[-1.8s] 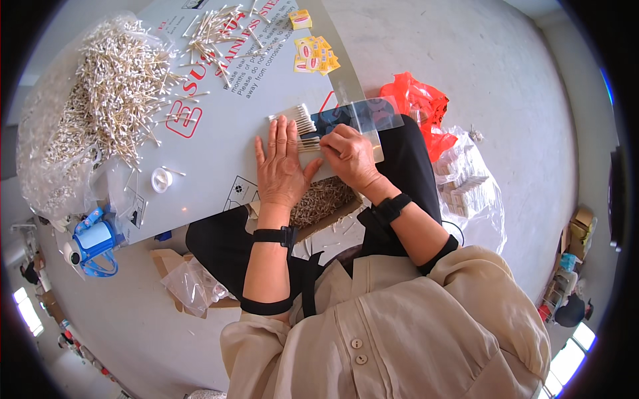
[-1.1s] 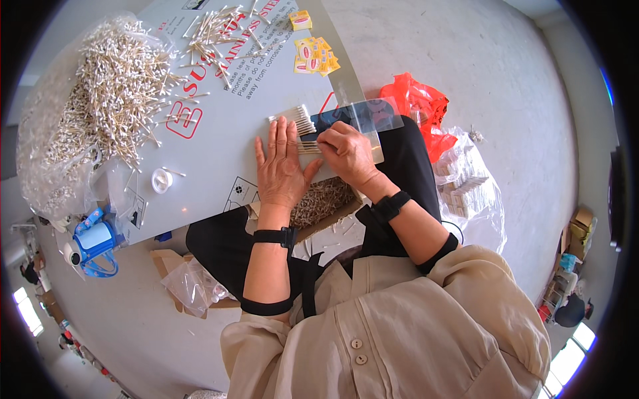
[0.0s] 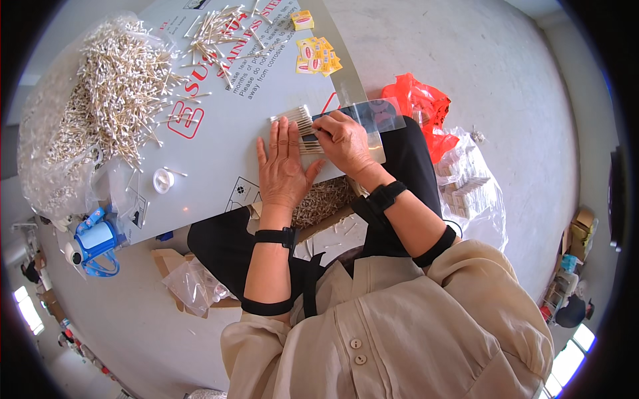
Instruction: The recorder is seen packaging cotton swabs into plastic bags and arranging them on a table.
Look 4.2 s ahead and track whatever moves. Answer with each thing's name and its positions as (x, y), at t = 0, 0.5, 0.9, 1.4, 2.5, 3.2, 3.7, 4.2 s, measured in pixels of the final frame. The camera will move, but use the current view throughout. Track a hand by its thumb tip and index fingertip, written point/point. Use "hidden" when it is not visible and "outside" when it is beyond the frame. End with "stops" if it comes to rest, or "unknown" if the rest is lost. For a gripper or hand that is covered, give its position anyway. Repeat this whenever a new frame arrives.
large bunch of aligned cotton swabs: (301, 141) (300, 141) (300, 141) (301, 141) hidden (303, 140) (295, 142) (324, 130)
small bunch of cotton swabs: hidden hidden (289, 114) (288, 114) (289, 114) (282, 98) stops
right hand: (319, 132)/(317, 128) (319, 130)/(315, 125) (316, 131)/(315, 130) (313, 118)/(312, 116) (309, 117)/(310, 114) (322, 125)/(317, 112) (317, 121)/(312, 105) (343, 101)/(333, 89)

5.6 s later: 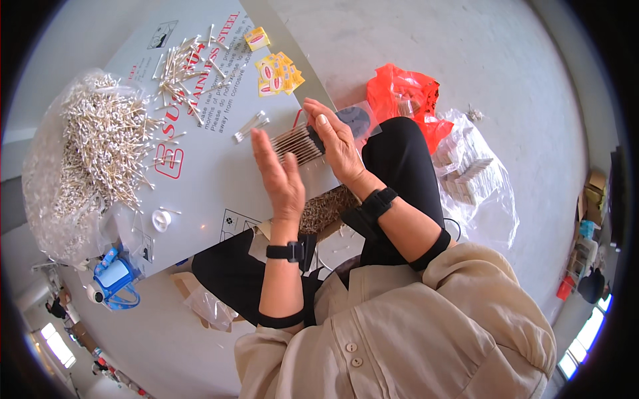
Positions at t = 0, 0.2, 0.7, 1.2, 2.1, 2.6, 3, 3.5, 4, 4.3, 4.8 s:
large bunch of aligned cotton swabs: (297, 146) (299, 147) (306, 145) (308, 144) (314, 138) (323, 133) (324, 135) (323, 135) (319, 138) (323, 137) (325, 136)
small clear plastic bag: (354, 122) (354, 122) (354, 122) (359, 118) (352, 117) (354, 115) (349, 119) (345, 123) (340, 126) (338, 129) (335, 131)
left hand: (298, 151)/(264, 129) (275, 140)/(258, 121) (323, 164)/(292, 128) (324, 164)/(294, 132) (332, 154)/(299, 125) (340, 149)/(305, 121) (345, 156)/(313, 124) (346, 150)/(320, 117) (295, 135)/(275, 115) (299, 129)/(279, 109) (307, 133)/(282, 112)
right hand: (319, 116)/(304, 107) (314, 117)/(301, 108) (319, 141)/(309, 114) (327, 145)/(319, 124) (333, 128)/(339, 123) (334, 129)/(340, 125) (329, 131)/(338, 128) (328, 129)/(337, 129) (352, 120)/(350, 123) (340, 120)/(340, 119) (337, 122)/(338, 120)

